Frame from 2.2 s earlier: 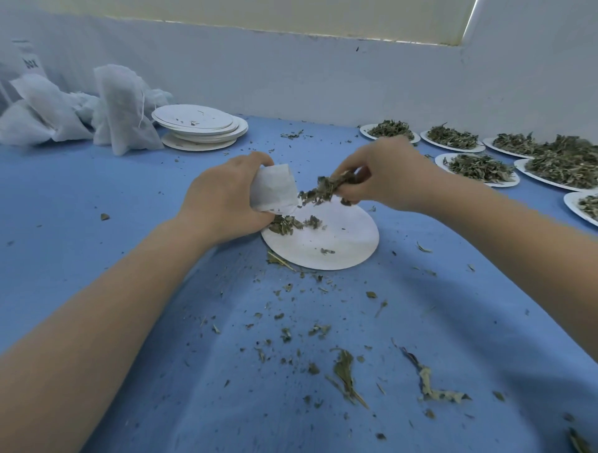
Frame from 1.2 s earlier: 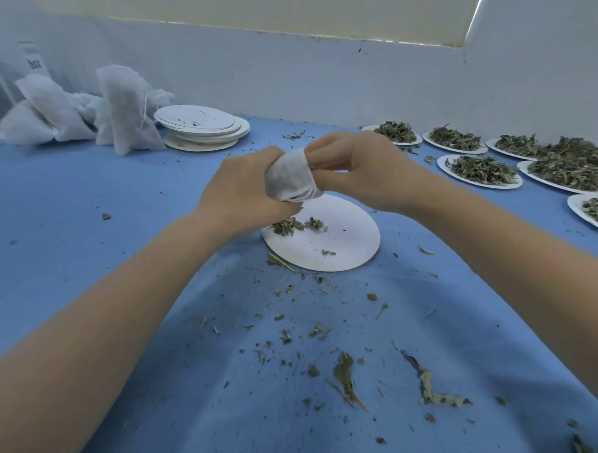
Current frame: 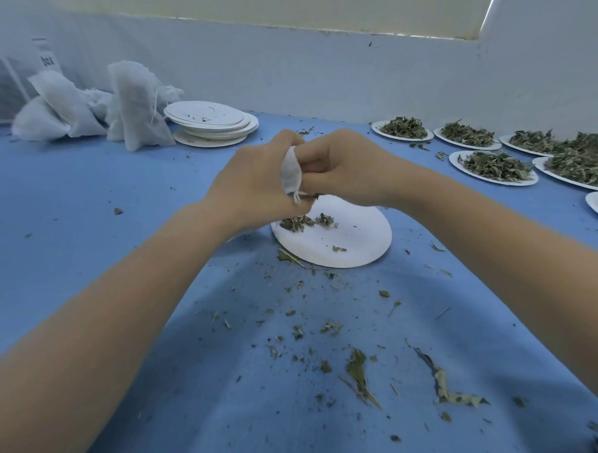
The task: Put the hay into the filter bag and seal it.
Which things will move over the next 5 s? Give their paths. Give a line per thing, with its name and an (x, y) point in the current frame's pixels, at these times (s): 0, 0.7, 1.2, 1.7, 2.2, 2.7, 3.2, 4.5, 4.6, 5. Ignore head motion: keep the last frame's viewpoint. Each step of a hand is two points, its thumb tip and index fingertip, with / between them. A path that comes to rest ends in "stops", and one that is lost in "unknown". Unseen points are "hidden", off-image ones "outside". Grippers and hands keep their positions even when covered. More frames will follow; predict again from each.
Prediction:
white filter bag: (291, 173) (267, 170) (266, 171) (271, 179) (272, 181) (280, 186) (278, 172) (272, 192) (270, 190) (238, 162)
white paper plate: (332, 231) (332, 231) (332, 231) (332, 231) (332, 231) (332, 231) (332, 231) (325, 227) (325, 225) (313, 190)
small bunch of dried hay: (306, 222) (306, 222) (318, 231) (329, 239) (329, 238) (343, 182) hidden hidden hidden hidden
left hand: (313, 196)/(307, 150) (263, 194)/(265, 148) (265, 193)/(261, 149) (269, 201)/(268, 159) (270, 204)/(271, 159) (277, 210)/(283, 162) (296, 197)/(287, 170) (257, 220)/(255, 182) (258, 220)/(249, 188) (238, 190)/(213, 173)
right hand: (297, 185)/(278, 183) (290, 198)/(287, 199) (306, 221)/(300, 219) (313, 230)/(287, 224) (324, 245)/(301, 244) (332, 180)/(320, 183) (288, 159)/(259, 156) (315, 267)/(349, 201) (314, 272)/(353, 194) (292, 227)/(357, 147)

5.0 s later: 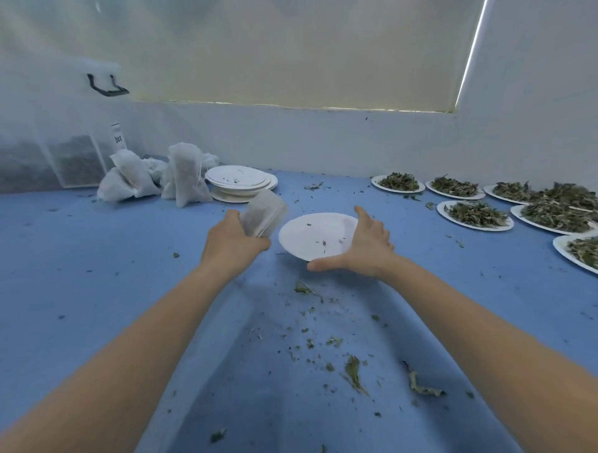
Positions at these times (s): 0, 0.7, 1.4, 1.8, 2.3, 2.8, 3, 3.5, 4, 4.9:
white filter bag: (263, 215) (194, 174) (190, 171) (194, 177) stops
white paper plate: (320, 237) (239, 173) stops
white paper plate with hay: (475, 216) (475, 216) (475, 216) (475, 216) (475, 216) (474, 213) (475, 215) (441, 221) (337, 258) (344, 269)
bunch of dried hay: (477, 214) (477, 214) (477, 214) (477, 214) (477, 214) (476, 211) (477, 213) (442, 218) (339, 256) (352, 270)
left hand: (265, 238)/(247, 226) (200, 179)/(178, 174) (215, 192)/(191, 189) (311, 204)/(291, 190) (469, 218)/(442, 205) (445, 214)/(435, 205) (447, 214)/(434, 204) (421, 234)/(400, 207) (311, 282)/(299, 250) (596, 360)/outside
right hand: (305, 265)/(353, 205) (223, 180)/(265, 159) (214, 182)/(244, 157) (314, 195)/(349, 169) (476, 216)/(512, 211) (462, 223)/(513, 207) (464, 223)/(519, 205) (426, 235)/(482, 202) (320, 285)/(376, 240) outside/(588, 309)

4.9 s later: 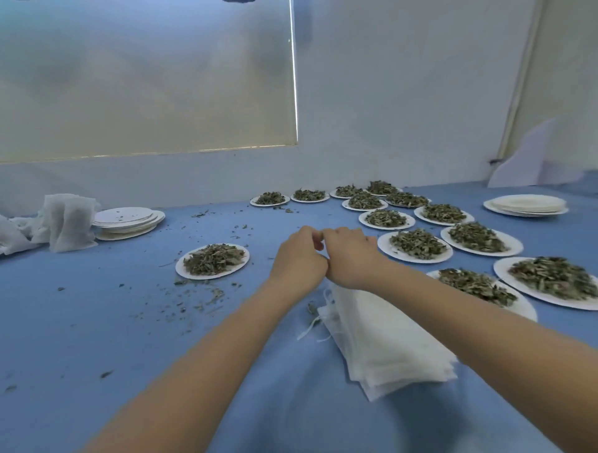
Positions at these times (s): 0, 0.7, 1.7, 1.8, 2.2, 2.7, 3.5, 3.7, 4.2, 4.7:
white filter bag: (366, 313) (353, 294) (214, 217) (212, 217) (202, 231) (188, 232) (178, 257) (182, 262) (184, 256) (183, 250)
bunch of dried hay: (213, 259) (213, 259) (213, 259) (213, 259) (213, 259) (213, 259) (206, 254) (206, 259) (192, 229) (187, 234)
left hand: (314, 254)/(321, 236) (342, 235)/(341, 235) (214, 184)/(221, 180) (210, 182)/(216, 179) (204, 237)/(207, 199) (192, 235)/(196, 211) (177, 256)/(178, 242) (181, 262)/(182, 245) (188, 259)/(182, 235) (187, 251)/(182, 231)
right hand: (320, 255)/(321, 235) (359, 249)/(362, 237) (200, 204)/(219, 214) (198, 202)/(208, 218) (200, 226)/(192, 228) (174, 194)/(174, 217) (198, 262)/(194, 249) (199, 260)/(194, 254) (189, 232)/(188, 226) (185, 240)/(181, 236)

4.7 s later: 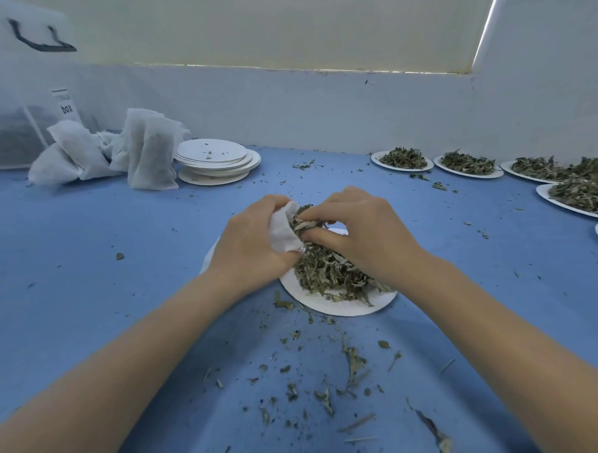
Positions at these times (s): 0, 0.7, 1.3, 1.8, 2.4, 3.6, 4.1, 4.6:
white filter bag: (284, 231) (294, 232) (295, 237) (305, 234) (307, 234) (295, 236) (297, 230) (301, 234)
bunch of dried hay: (308, 221) (310, 219) (309, 219) (323, 222) (343, 276) (342, 228) (320, 218) (323, 215)
left hand: (295, 243)/(292, 205) (308, 243)/(301, 201) (311, 261)/(304, 196) (320, 255)/(322, 192) (315, 247)/(309, 205) (304, 252)/(297, 208) (314, 246)/(299, 205) (327, 246)/(304, 204)
right hand: (300, 229)/(294, 218) (299, 226)/(301, 208) (302, 231)/(303, 222) (311, 232)/(297, 220) (310, 234)/(295, 238) (338, 221)/(330, 210) (309, 227)/(313, 202) (305, 224)/(314, 193)

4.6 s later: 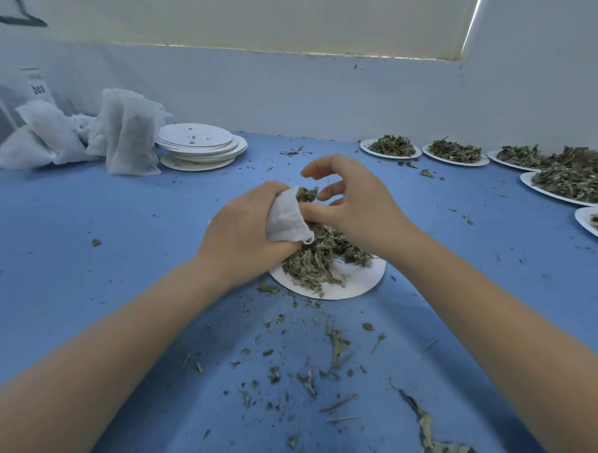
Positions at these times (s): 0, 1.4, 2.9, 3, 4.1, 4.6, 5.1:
bunch of dried hay: (307, 197) (323, 265) (322, 213) (313, 213) (328, 253) (328, 253) (321, 249)
left hand: (312, 229)/(289, 187) (308, 243)/(300, 191) (269, 238)/(272, 194) (273, 240)/(276, 194) (300, 235)/(289, 191) (297, 234)/(288, 184) (279, 233)/(274, 193)
right hand: (289, 206)/(298, 174) (306, 230)/(285, 234) (314, 208)/(296, 203) (309, 215)/(289, 206) (301, 207)/(281, 197) (289, 220)/(274, 215) (326, 266)/(335, 234)

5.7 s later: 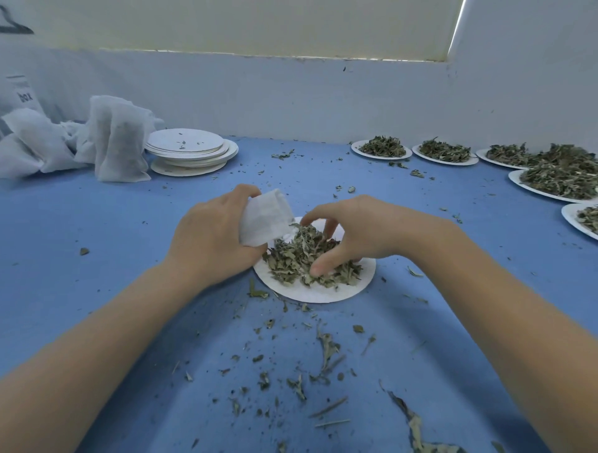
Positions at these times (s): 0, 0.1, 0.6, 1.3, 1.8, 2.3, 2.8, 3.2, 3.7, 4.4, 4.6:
white filter bag: (265, 219) (265, 219) (268, 221) (271, 214) (266, 210) (279, 219) (250, 206) (249, 210) (261, 222) (259, 204) (267, 211)
bunch of dried hay: (310, 255) (311, 254) (322, 202) (303, 260) (303, 260) (303, 260) (303, 260) (301, 254) (307, 214) (284, 197) (318, 257)
left hand: (269, 233)/(258, 192) (269, 233)/(258, 193) (269, 234)/(260, 194) (280, 233)/(269, 191) (274, 228)/(266, 189) (286, 232)/(283, 194) (256, 219)/(248, 185) (268, 226)/(245, 191) (257, 242)/(256, 200) (280, 220)/(267, 192) (286, 226)/(275, 194)
right hand: (305, 270)/(297, 226) (305, 266)/(297, 238) (316, 202)/(308, 192) (281, 212)/(266, 195) (286, 214)/(260, 194) (286, 220)/(263, 221) (284, 216)/(275, 217) (288, 259)/(275, 248) (297, 208)/(287, 204) (284, 206)/(276, 189) (284, 208)/(288, 179)

